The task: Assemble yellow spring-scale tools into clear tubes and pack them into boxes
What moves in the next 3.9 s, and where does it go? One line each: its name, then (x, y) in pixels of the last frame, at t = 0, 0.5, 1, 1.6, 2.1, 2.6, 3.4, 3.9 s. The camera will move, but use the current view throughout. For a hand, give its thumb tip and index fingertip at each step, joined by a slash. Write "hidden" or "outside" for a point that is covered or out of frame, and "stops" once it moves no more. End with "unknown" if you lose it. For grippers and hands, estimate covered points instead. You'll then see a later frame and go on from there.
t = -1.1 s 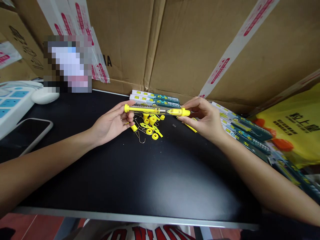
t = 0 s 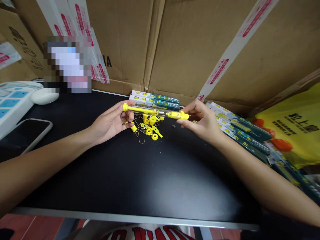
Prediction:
right hand: (176, 125)/(184, 116) (175, 125)/(183, 115) (181, 114)/(182, 119) (176, 117)/(178, 120) (177, 119)/(178, 114) (177, 116)/(178, 116) (179, 115)/(182, 114) (176, 117)/(180, 112)

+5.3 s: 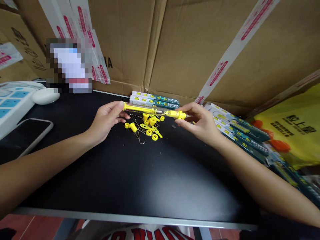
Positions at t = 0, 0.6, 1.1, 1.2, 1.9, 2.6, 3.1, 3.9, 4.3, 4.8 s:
left hand: (124, 102)/(131, 107) (127, 105)/(133, 104) (127, 106)/(134, 104) (128, 106)/(134, 103) (128, 106)/(123, 106) (129, 107)/(130, 107) (127, 105)/(129, 107) (129, 106)/(129, 108) (127, 105)/(123, 106) (129, 106)/(122, 110)
right hand: (175, 123)/(177, 114) (177, 120)/(178, 114) (176, 121)/(178, 113) (176, 121)/(178, 113) (174, 124)/(181, 114) (177, 114)/(177, 114) (180, 109)/(177, 117) (179, 112)/(179, 123) (174, 122)/(182, 115) (174, 124)/(180, 116)

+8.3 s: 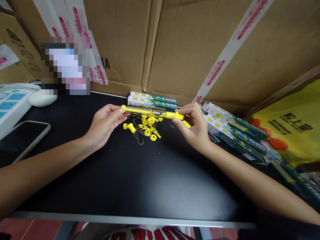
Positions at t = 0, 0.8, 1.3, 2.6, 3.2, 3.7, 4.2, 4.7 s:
yellow spring scale in clear tube: (153, 113) (153, 114) (152, 114) (153, 115) (155, 118) (142, 138) (135, 127) (131, 131)
left hand: (124, 109)/(122, 111) (124, 109)/(123, 111) (124, 109)/(122, 111) (125, 109)/(123, 112) (136, 124)/(138, 118) (147, 139)/(147, 136) (139, 125)/(138, 126) (137, 124)/(139, 124)
right hand: (173, 121)/(177, 116) (174, 121)/(180, 117) (173, 121)/(177, 116) (173, 123)/(176, 116) (174, 115)/(175, 110) (166, 118)/(160, 117) (156, 118)/(156, 118) (161, 110)/(162, 109)

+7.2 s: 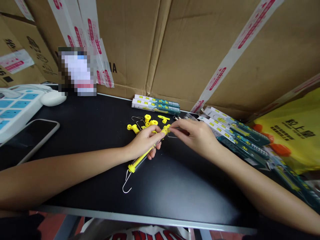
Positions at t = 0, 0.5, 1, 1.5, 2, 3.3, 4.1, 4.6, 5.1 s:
yellow spring scale in clear tube: (150, 149) (148, 150) (147, 152) (149, 147) (147, 147) (143, 144) (151, 141) (155, 140) (166, 133)
thin metal wire ring: (173, 134) (171, 137) (168, 135) (173, 123) (171, 120) (173, 122) hidden hidden hidden
left hand: (167, 133)/(162, 136) (167, 135)/(161, 139) (168, 132)/(161, 137) (161, 128)/(158, 133) (158, 125)/(158, 132) (161, 124)/(150, 143) (166, 130)/(160, 128) (167, 131)/(159, 128) (168, 134)/(160, 129)
right hand: (172, 130)/(171, 131) (169, 133)/(167, 134) (169, 131)/(163, 133) (163, 128)/(167, 124) (163, 127)/(168, 132) (167, 131)/(168, 135) (164, 134)/(162, 130) (168, 131)/(165, 130) (174, 117)/(164, 119)

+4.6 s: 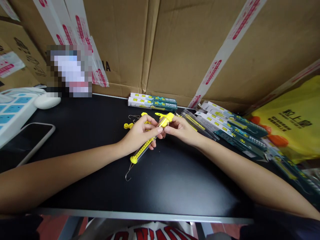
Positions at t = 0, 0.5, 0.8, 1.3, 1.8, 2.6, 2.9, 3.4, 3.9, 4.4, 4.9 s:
yellow spring scale in clear tube: (152, 138) (163, 131) (164, 130) (179, 112) (181, 113) (183, 113) (185, 113) (186, 113) (179, 109) (181, 106) (181, 106)
left hand: (163, 129)/(156, 126) (165, 131)/(156, 127) (166, 131)/(158, 128) (168, 144)/(167, 128) (166, 144)/(164, 135) (168, 146)/(169, 141) (170, 145)/(168, 148) (169, 144)/(167, 149) (165, 138)/(166, 141) (166, 136)/(163, 138) (161, 132)/(162, 138)
right hand: (164, 129)/(162, 127) (170, 114)/(160, 117) (171, 113)/(164, 117) (190, 95)/(181, 100) (190, 96)/(185, 100) (194, 92)/(188, 101) (196, 89)/(191, 99) (196, 89)/(193, 100) (186, 99)/(182, 95) (187, 100)/(184, 92) (193, 92)/(189, 94)

